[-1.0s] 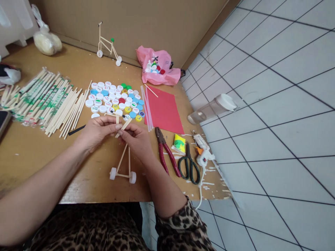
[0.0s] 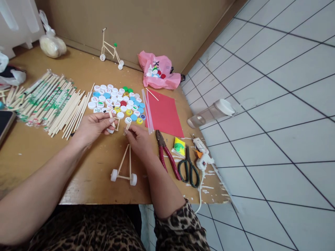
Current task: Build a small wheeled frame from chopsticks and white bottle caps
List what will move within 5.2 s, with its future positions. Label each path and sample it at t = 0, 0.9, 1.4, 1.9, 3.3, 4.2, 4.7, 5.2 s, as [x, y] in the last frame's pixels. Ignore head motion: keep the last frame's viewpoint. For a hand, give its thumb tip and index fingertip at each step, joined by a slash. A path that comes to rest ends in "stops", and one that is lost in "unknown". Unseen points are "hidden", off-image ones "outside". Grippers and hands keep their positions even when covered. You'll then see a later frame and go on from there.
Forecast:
T-shaped stick handlebar with black tips: [111, 115] [111, 114] [111, 114] [111, 114] [112, 146] [108, 147] stops
pair of short cut chopstick pieces: [128, 128] [125, 130] [125, 130] [125, 130] [140, 124] [152, 120] [146, 122] [141, 123]
left hand: [121, 119]/[117, 117] [125, 119]/[117, 118] [124, 119]/[117, 119] [125, 120]/[117, 119] [103, 152]/[102, 154] [70, 96]/[71, 100] [92, 116]/[87, 118] [75, 120]/[78, 120]
right hand: [124, 130]/[127, 137] [123, 131]/[123, 138] [124, 132]/[124, 138] [124, 131]/[123, 138] [134, 123]/[135, 128] [147, 117]/[147, 122] [140, 120]/[140, 125] [138, 123]/[139, 130]

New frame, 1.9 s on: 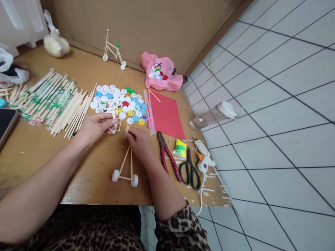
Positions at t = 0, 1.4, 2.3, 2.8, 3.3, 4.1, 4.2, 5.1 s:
T-shaped stick handlebar with black tips: [114, 114] [114, 146] [109, 148] stops
pair of short cut chopstick pieces: [127, 130] [142, 125] [154, 121] [148, 123] [144, 124] stops
left hand: [128, 121]/[119, 119] [104, 152]/[104, 154] [74, 96]/[74, 99] [94, 116]/[90, 118] [77, 119]/[80, 119] [69, 120]/[73, 119] [69, 121]/[72, 119] [74, 122]/[75, 121]
right hand: [126, 132]/[125, 139] [137, 124]/[137, 129] [150, 118]/[149, 123] [143, 121]/[142, 126] [140, 124]/[141, 131] stops

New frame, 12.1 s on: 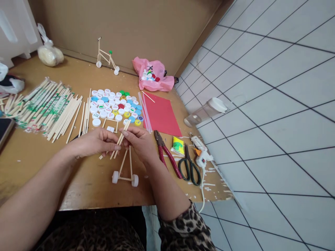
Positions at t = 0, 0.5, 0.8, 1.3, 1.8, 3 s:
long bare wooden chopstick: [122, 139] [125, 136] [127, 135] [125, 135] [125, 137] [117, 130]
long bare wooden chopstick: [119, 140] [98, 129] [74, 124] stops
left hand: [123, 151]/[123, 152] [107, 132]/[101, 135] [69, 119]/[70, 122] [122, 139]/[122, 140] [125, 146]/[124, 144] [121, 129]/[115, 128]
right hand: [119, 129]/[122, 137] [125, 126]/[123, 126] [127, 126]/[127, 126] [126, 126]/[128, 129] [126, 129]/[125, 126] [121, 136]/[116, 135]

